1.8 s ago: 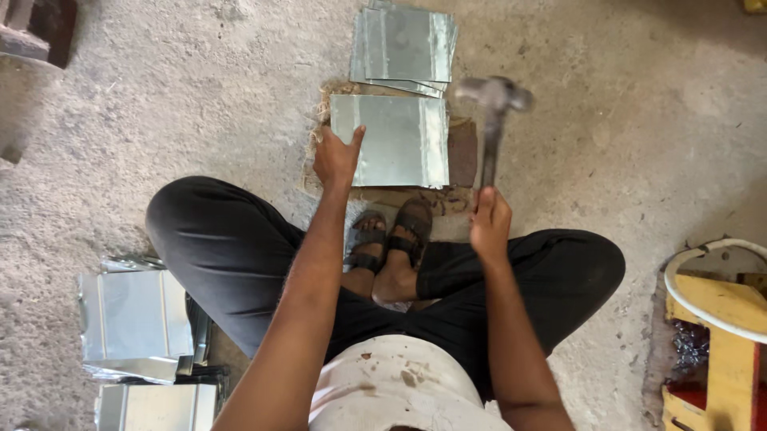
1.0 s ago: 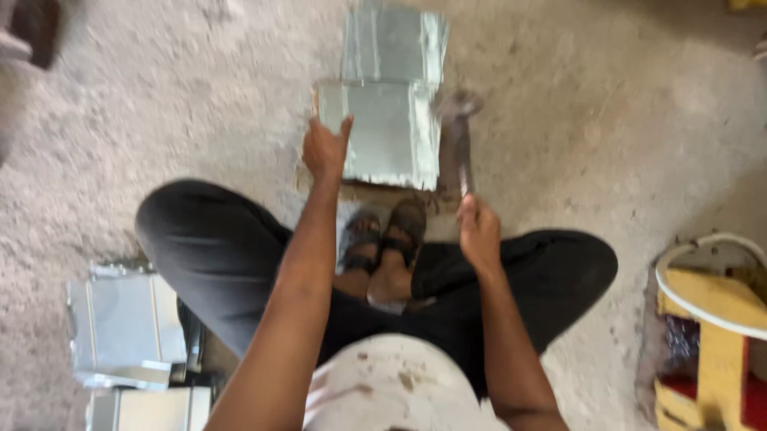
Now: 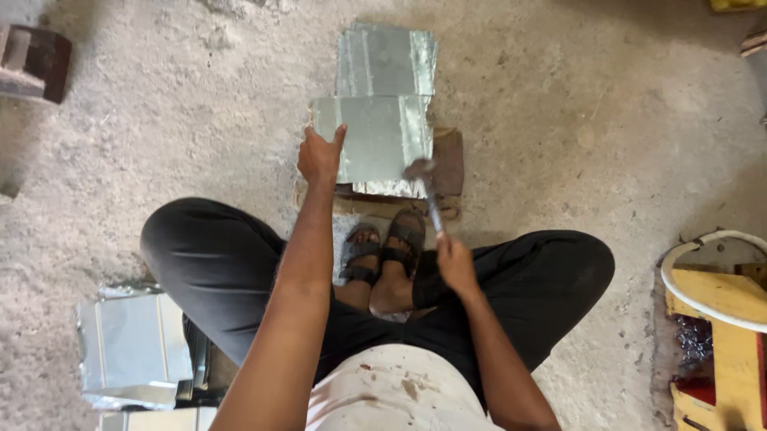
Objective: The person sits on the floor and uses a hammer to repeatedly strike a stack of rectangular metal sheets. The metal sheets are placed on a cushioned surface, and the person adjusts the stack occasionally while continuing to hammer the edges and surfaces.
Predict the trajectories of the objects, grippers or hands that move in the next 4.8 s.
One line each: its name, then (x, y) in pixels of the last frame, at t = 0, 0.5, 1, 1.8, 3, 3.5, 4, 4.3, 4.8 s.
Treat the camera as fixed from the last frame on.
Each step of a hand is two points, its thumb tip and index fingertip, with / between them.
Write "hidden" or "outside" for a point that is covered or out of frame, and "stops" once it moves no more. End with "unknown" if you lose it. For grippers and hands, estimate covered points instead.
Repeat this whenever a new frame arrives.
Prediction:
ball-peen hammer: (429, 201) (528, 162) (421, 154) (450, 164) (474, 167) (457, 181) (450, 161) (435, 171) (422, 158)
flattened metal sheet with a hole: (370, 139) (373, 179) (369, 178) (362, 146) (395, 38) stops
ridged metal sheet: (133, 340) (133, 340) (133, 340) (133, 340) hidden hidden hidden hidden (127, 367)
left hand: (346, 132)/(315, 141) (345, 170)/(315, 179) (342, 169)/(313, 180) (311, 136)/(313, 148) (123, 176)/(84, 188) unknown
right hand: (442, 234)/(442, 242) (490, 205)/(474, 213) (441, 189)/(440, 199) (456, 188)/(442, 203) (469, 185)/(453, 205) (437, 200)/(439, 213) (442, 201)/(440, 200) (432, 204)/(428, 209) (418, 197)/(423, 202)

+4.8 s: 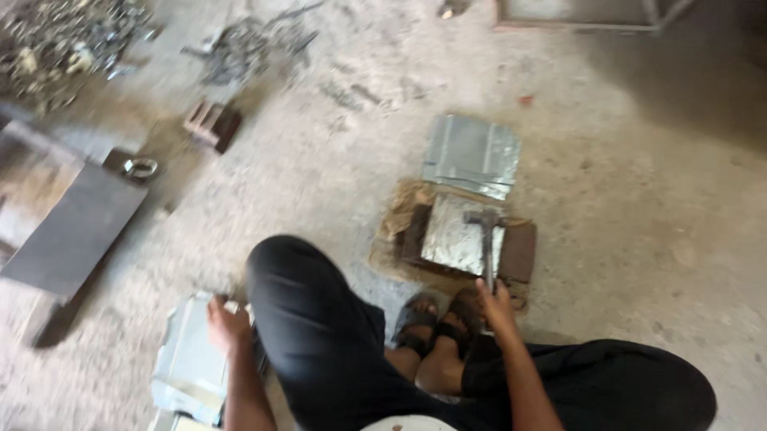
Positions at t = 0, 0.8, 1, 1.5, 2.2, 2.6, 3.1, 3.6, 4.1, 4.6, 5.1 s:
ball-peen hammer: (489, 248) (494, 233) (494, 232) (494, 250) (516, 268) (528, 274) (533, 261) (514, 263) (516, 272) (504, 277) (503, 278)
ridged metal sheet: (199, 347) (202, 315) (206, 312) (229, 147) (442, 225) (439, 234) (445, 242) (438, 222) (438, 213) stops
left hand: (243, 306)/(224, 301) (247, 322)/(229, 322) (242, 316)/(229, 314) (221, 189)/(215, 192) (460, 261)/(465, 254) (437, 224)/(423, 188) (418, 223)/(401, 219) (396, 200)/(394, 205) (405, 184)/(404, 179) (405, 179)/(398, 189) (405, 183)/(400, 191)
right hand: (479, 282)/(483, 289) (484, 265)/(490, 269) (487, 261)/(490, 271) (487, 278)/(479, 279) (516, 281)/(501, 288) (518, 289)/(507, 298) (516, 288)/(512, 295) (500, 283)/(496, 297) (509, 293)/(503, 308) (503, 303)/(494, 324) (504, 300)/(495, 321)

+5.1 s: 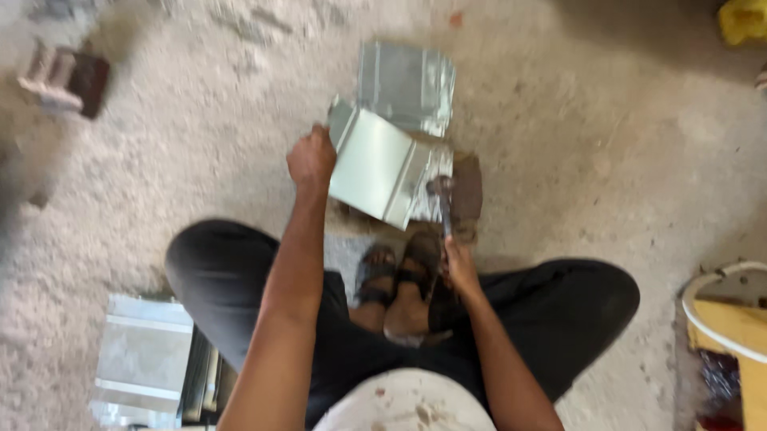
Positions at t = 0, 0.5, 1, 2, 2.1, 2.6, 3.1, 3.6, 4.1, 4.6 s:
ball-peen hammer: (446, 213) (453, 215) (527, 234) (518, 162) (661, 219) (464, 201) (561, 243) (610, 171) (534, 129) (531, 147)
left hand: (325, 129)/(321, 139) (327, 123)/(322, 133) (331, 120)/(325, 129) (328, 132)/(323, 139) (329, 132)/(325, 141) (330, 137)/(326, 146) (328, 139)/(323, 149) (327, 141)/(323, 147) (330, 145)/(325, 152) (330, 147)/(325, 154)
right hand: (450, 235)/(444, 256) (469, 248)/(451, 261) (493, 259)/(484, 255) (516, 229)/(498, 238) (600, 241)/(571, 241) (475, 234)/(463, 247) (512, 249)/(494, 240) (548, 231)/(522, 219) (517, 187)/(498, 202) (524, 206)/(499, 216)

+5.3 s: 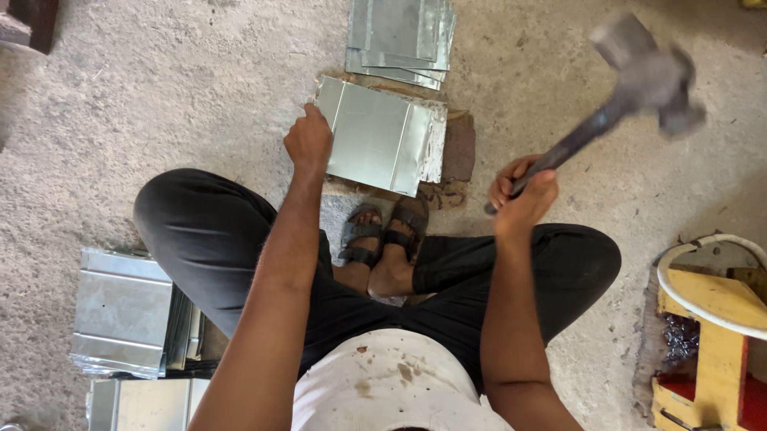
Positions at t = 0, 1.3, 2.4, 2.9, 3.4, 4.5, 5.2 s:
ball-peen hammer: (599, 122) (488, 147) (584, 172) (648, 159) (593, 128) (483, 163) (533, 147)
left hand: (319, 114)/(313, 118) (360, 132)/(308, 110) (362, 132)/(312, 116) (362, 130)/(309, 111) (364, 129)/(312, 109) (357, 123)/(309, 117) (357, 121)/(310, 115)
right hand: (542, 181)/(512, 178) (471, 180)/(463, 188) (514, 200)/(496, 197) (565, 215)/(535, 201) (561, 204)/(534, 206) (488, 214)/(474, 226) (525, 219)/(502, 227)

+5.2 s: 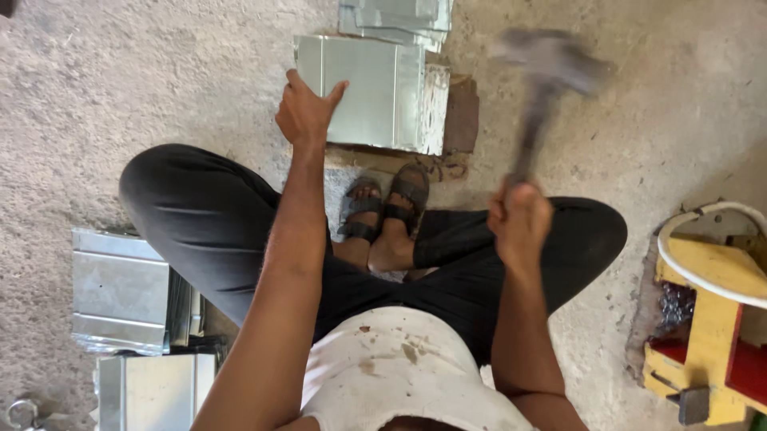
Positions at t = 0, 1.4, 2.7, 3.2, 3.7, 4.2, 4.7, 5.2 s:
ball-peen hammer: (536, 114) (523, 178) (467, 122) (478, 139) (478, 134) (423, 178) (425, 168) (585, 218)
ridged metal sheet: (358, 92) (353, 92) (361, 96) (386, 103) (370, 69) (369, 75) (377, 63) (376, 57)
left hand: (348, 86)/(297, 80) (342, 88)/(292, 83) (305, 95)/(305, 113) (342, 90)/(322, 85) (353, 110)/(336, 110) (348, 70)/(312, 69) (359, 61)/(330, 61) (358, 57)/(329, 54)
right hand: (525, 191)/(500, 199) (483, 211)/(467, 208) (473, 161)/(457, 177) (459, 162)/(463, 177) (459, 161)/(458, 174) (430, 214)/(427, 216) (430, 200)/(420, 213) (508, 217)/(490, 196)

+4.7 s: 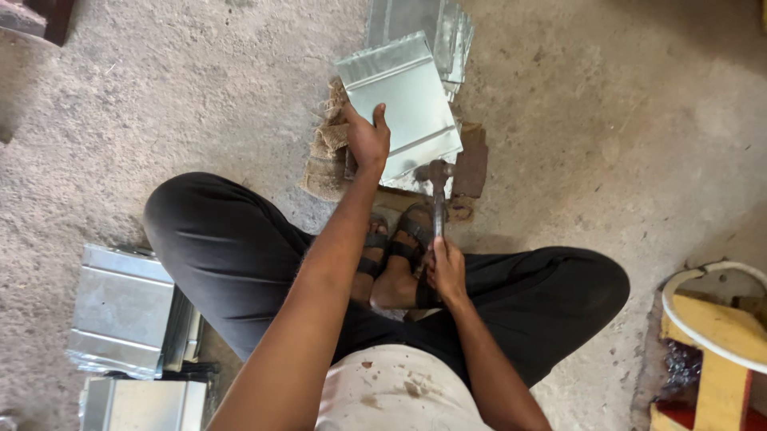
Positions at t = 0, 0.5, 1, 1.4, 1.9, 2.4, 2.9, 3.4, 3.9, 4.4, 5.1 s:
ball-peen hammer: (439, 206) (598, 269) (718, 322) (457, 179) (532, 229) (708, 344) (605, 160) (482, 168) (468, 170) (473, 169) (469, 181)
ridged metal sheet: (399, 105) (399, 100) (406, 103) (406, 106) (405, 105) (403, 109) (399, 111) (384, 107) stops
left hand: (383, 103)/(355, 100) (382, 99)/(355, 95) (386, 98)/(359, 96) (385, 100)/(359, 97) (383, 100)/(362, 98) (379, 101)/(359, 98) (374, 105)/(349, 103) (360, 107)/(334, 108) (374, 110)/(332, 107) stops
right hand: (443, 237)/(432, 249) (522, 262)/(504, 240) (692, 337)/(650, 276) (472, 231)/(461, 245) (494, 251)/(486, 251) (648, 328)/(606, 275) (572, 230)/(541, 236) (480, 214)/(467, 226) (480, 208)/(473, 222) (478, 204)/(473, 223) (468, 225)/(463, 235)

